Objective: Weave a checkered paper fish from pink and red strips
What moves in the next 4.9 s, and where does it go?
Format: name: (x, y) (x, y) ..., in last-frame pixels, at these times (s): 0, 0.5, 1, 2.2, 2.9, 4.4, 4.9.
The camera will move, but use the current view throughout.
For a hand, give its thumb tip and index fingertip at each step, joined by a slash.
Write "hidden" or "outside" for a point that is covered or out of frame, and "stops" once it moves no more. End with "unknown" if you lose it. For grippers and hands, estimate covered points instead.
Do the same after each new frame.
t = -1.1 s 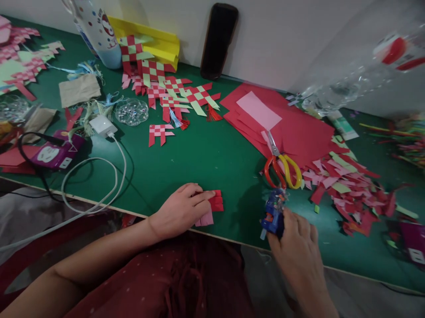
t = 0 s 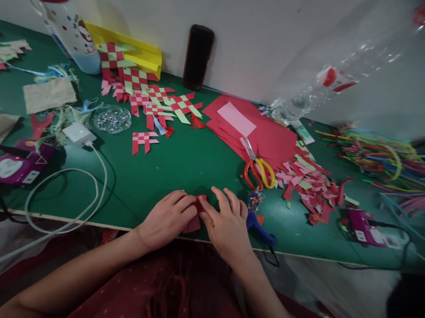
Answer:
blue hot glue gun: (254, 221) (254, 221) (251, 216) (252, 219) (252, 219) (262, 227) (236, 226)
right hand: (205, 210)/(201, 198) (218, 204)/(216, 195) (244, 224)/(240, 210) (203, 205)/(199, 202) (208, 206)/(206, 195) (253, 235)/(259, 215) (235, 235)/(231, 220)

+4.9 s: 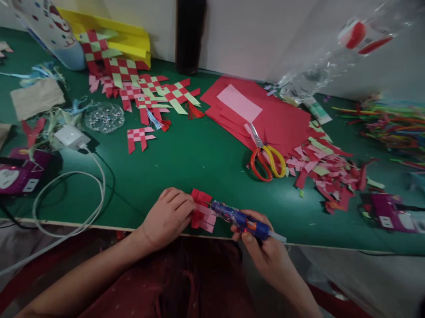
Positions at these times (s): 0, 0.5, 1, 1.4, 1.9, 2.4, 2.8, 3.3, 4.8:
blue hot glue gun: (244, 222) (232, 223) (231, 224) (232, 226) (254, 224) (279, 207) (276, 205) (280, 211) (280, 211)
left hand: (190, 210)/(193, 212) (191, 211)/(193, 211) (191, 211)/(193, 211) (193, 212)/(192, 212) (195, 211)/(191, 213) (196, 213)/(198, 209) (196, 215)/(200, 212) (197, 213)/(203, 209) (200, 213)/(199, 212)
right hand: (244, 231)/(238, 215) (232, 230)/(230, 216) (233, 232)/(232, 219) (232, 233)/(231, 220) (252, 233)/(250, 214) (276, 213)/(284, 191) (272, 212)/(281, 191) (255, 225)/(252, 206) (213, 206)/(208, 196)

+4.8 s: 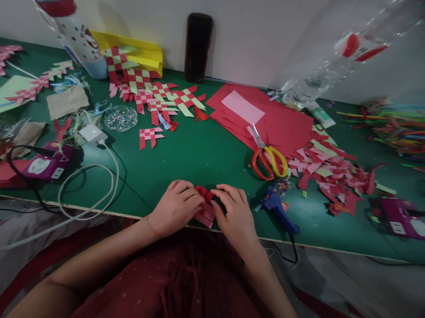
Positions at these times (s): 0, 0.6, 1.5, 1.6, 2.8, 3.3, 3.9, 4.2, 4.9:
blue hot glue gun: (274, 202) (274, 202) (306, 211) (280, 214) (240, 218) (240, 219) (263, 211) (284, 208) (281, 206)
right hand: (215, 200)/(210, 191) (235, 206)/(231, 200) (295, 224)/(311, 201) (275, 224)/(278, 201) (241, 225)/(236, 205) (242, 226)/(236, 207) (258, 220)/(259, 200) (279, 214)/(288, 192) (213, 198)/(213, 193)

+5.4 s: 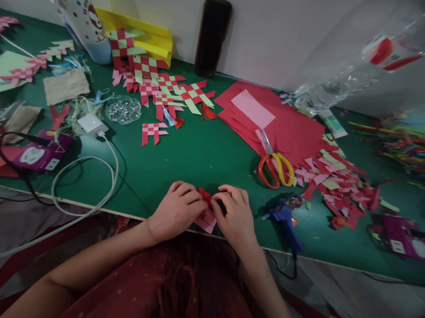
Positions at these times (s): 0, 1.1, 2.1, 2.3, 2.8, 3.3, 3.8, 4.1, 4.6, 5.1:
left hand: (203, 207)/(204, 208) (196, 256)/(215, 215) (190, 231)/(221, 214) (196, 239)/(221, 216) (190, 233)/(217, 212) (196, 247)/(217, 213) (206, 232)/(217, 205) (205, 232)/(218, 204) (193, 236)/(203, 201) (193, 221)/(205, 201)
right hand: (214, 200)/(213, 200) (242, 197)/(233, 190) (240, 208)/(230, 203) (242, 209)/(232, 204) (249, 206)/(239, 197) (254, 210)/(245, 198) (197, 240)/(211, 215) (199, 241)/(216, 216) (197, 241)/(213, 214) (185, 239)/(199, 209)

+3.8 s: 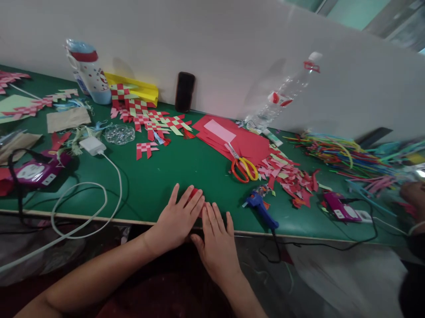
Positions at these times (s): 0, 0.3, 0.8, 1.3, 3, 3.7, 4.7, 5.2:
pink and red woven paper piece: (199, 206) (201, 205) (196, 204) (197, 201) (202, 206) (201, 222) (210, 223) (198, 202)
left hand: (199, 228)/(205, 199) (199, 228)/(205, 198) (188, 233)/(193, 198) (186, 217)/(195, 198) unknown
right hand: (193, 232)/(201, 208) (194, 236)/(206, 209) (192, 232)/(203, 205) (181, 234)/(190, 204) (202, 213)/(209, 193) (242, 247)/(242, 228) (238, 231)/(231, 236) unknown

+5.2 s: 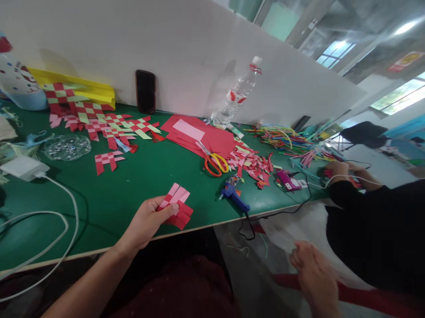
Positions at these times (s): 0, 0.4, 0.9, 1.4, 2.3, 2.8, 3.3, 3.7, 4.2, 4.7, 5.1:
blue hot glue gun: (231, 193) (231, 193) (231, 193) (231, 193) (231, 193) (231, 193) (231, 193) (233, 192) (248, 192) (209, 208) (206, 209)
pink and red woven paper piece: (177, 207) (177, 207) (178, 207) (181, 207) (184, 214) (183, 213) (182, 215) (184, 212) (183, 210) stops
left hand: (180, 203)/(182, 208) (181, 205)/(183, 209) (183, 206)/(183, 208) (187, 206)/(187, 211) (178, 207)/(179, 191) unknown

